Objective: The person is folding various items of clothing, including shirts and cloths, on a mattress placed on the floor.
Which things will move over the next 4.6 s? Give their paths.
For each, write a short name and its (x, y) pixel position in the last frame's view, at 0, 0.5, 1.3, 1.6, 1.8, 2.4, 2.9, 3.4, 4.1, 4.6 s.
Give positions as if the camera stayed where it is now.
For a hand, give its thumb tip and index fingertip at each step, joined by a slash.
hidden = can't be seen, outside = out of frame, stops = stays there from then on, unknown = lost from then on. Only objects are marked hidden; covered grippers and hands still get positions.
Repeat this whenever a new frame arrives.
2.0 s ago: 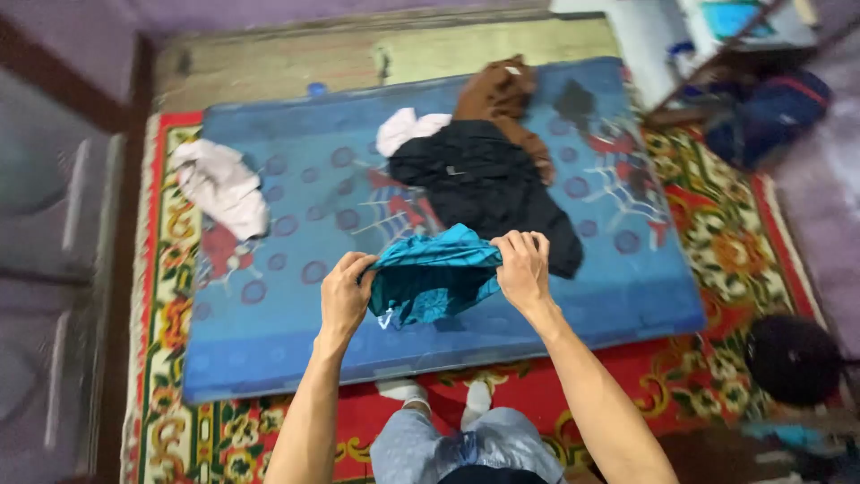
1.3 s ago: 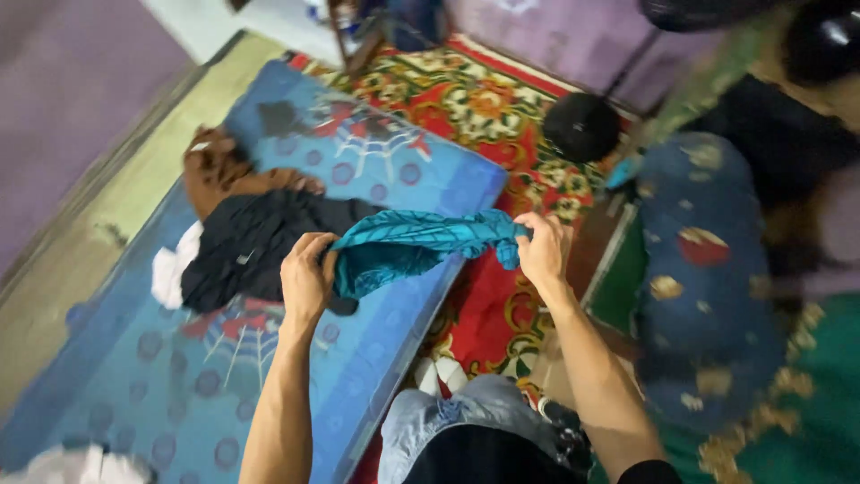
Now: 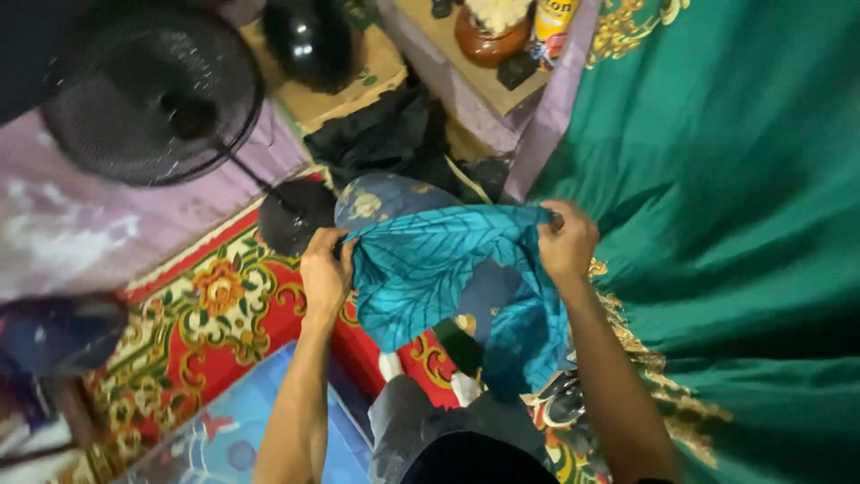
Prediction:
teal patterned shorts: (450, 262) (455, 218) (483, 272) (513, 266) (515, 262) (498, 257) stops
left hand: (355, 236)/(351, 234) (369, 164)/(371, 152) (442, 290)/(449, 254) (443, 288)/(446, 254) (438, 297)/(433, 259) (398, 291)/(380, 261) (257, 348)/(236, 328) (158, 479)/outside outside outside
right hand: (543, 218)/(541, 204) (499, 220)/(512, 205) (538, 338)/(544, 345) (604, 293)/(623, 292) (576, 293)/(598, 292) (498, 281)/(512, 271) (370, 293)/(378, 280) (231, 369)/(230, 347) outside outside

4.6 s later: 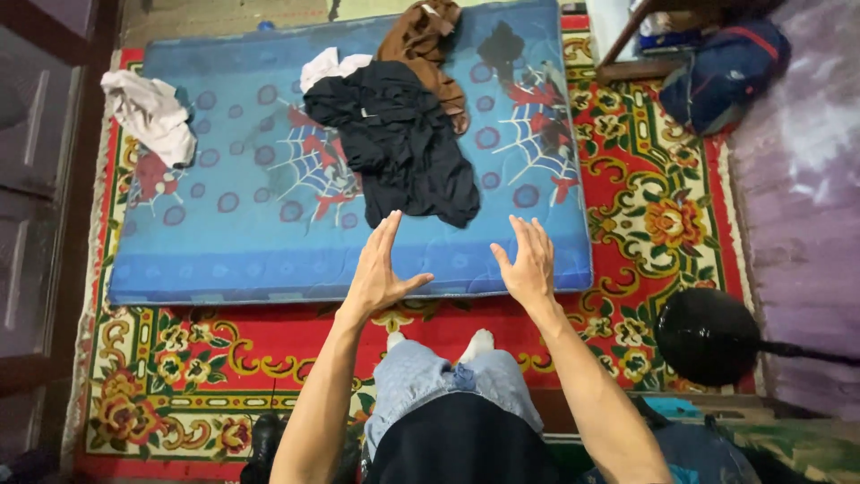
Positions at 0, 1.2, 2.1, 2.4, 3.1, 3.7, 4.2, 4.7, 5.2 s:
left hand: (435, 282)/(400, 211) (133, 283)/(106, 267) outside outside outside outside outside outside outside
right hand: (492, 243)/(510, 218) (199, 234)/(193, 202) outside outside outside outside outside outside outside

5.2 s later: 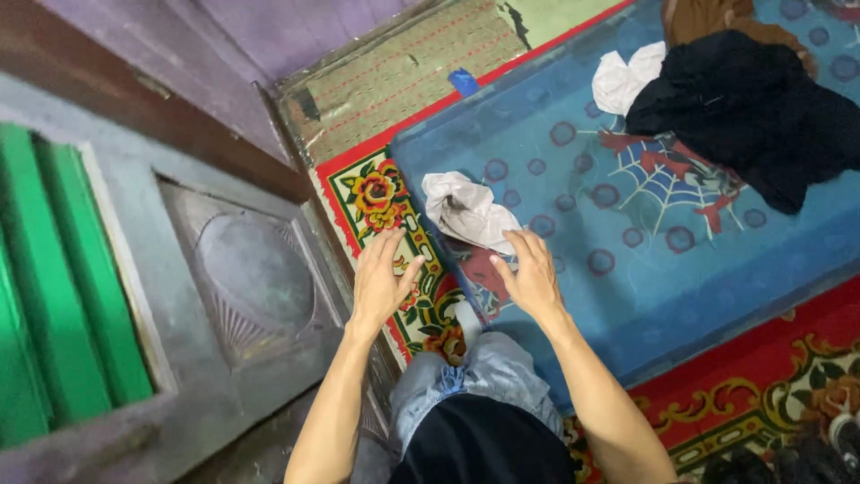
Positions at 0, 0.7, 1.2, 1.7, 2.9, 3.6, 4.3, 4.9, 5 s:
pale pink garment: (468, 211) (468, 211) (468, 211) (473, 212) (475, 150) (484, 172) (462, 150) (437, 170) (434, 168)
left hand: (424, 259)/(405, 231) (429, 148)/(427, 124) (456, 157)/(457, 140) (459, 192)/(457, 172) (474, 110)/(486, 94) (469, 114)/(466, 104) (446, 182)/(479, 79) (422, 167)/(460, 76) (417, 165)/(455, 77)
right hand: (492, 259)/(502, 235) (489, 182)/(507, 164) (508, 191)/(523, 179) (490, 228)/(504, 216) (507, 165)/(510, 152) (497, 154)/(495, 144) (444, 147)/(459, 132) (416, 152)/(440, 143) (409, 147)/(436, 139)

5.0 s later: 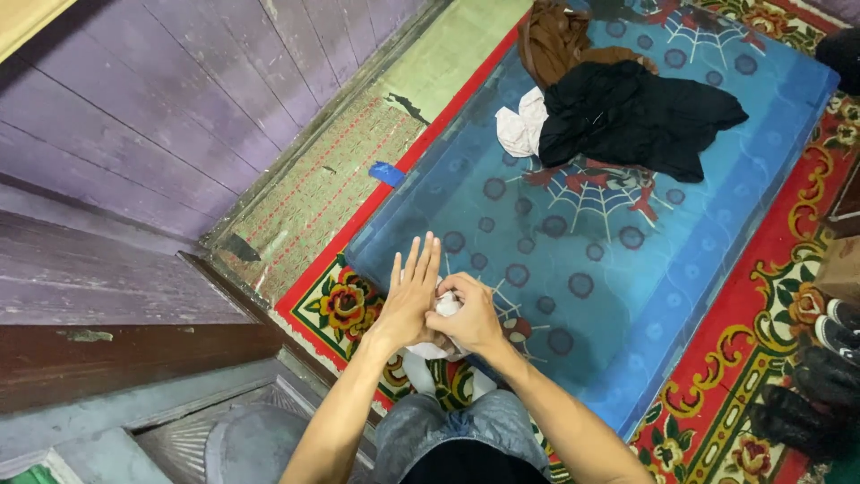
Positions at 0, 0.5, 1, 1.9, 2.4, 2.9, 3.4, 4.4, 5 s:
pale pink garment: (441, 315) (391, 273) (330, 233) (239, 98) (223, 78) (268, 75) outside outside outside
left hand: (430, 324)/(438, 241) (372, 269)/(380, 208) (313, 240)/(318, 171) (221, 156)/(208, 85) (231, 106)/(248, 78) (260, 66)/(277, 60) outside outside outside
right hand: (420, 317)/(439, 296) (375, 283)/(391, 263) (317, 245)/(330, 223) (247, 111)/(244, 96) (216, 72)/(212, 61) (295, 80)/(296, 66) outside outside outside

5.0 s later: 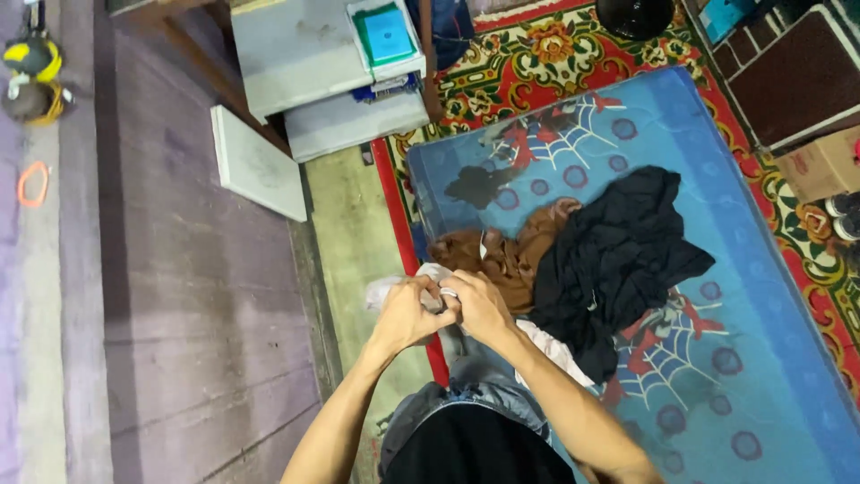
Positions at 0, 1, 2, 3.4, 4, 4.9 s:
pale pink garment: (423, 288) (397, 148) (315, 36) (409, 34) outside outside
left hand: (458, 306)/(438, 304) (341, 122)/(342, 118) outside outside outside outside
right hand: (441, 298)/(441, 290) (397, 39)/(393, 37) outside outside outside outside

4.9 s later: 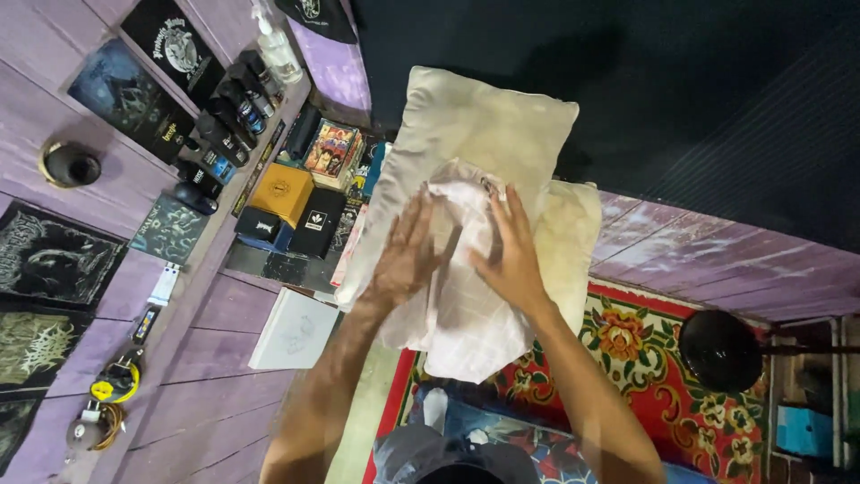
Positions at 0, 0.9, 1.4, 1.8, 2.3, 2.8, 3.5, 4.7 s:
pale pink garment: (464, 282) (452, 252) (439, 237) (439, 237) hidden hidden hidden hidden
left hand: (448, 253)/(432, 195) (463, 274)/(458, 230) (638, 391)/(652, 354) outside outside outside outside outside
right hand: (464, 250)/(491, 191) (499, 276)/(517, 245) (673, 444)/(718, 436) outside outside outside outside outside

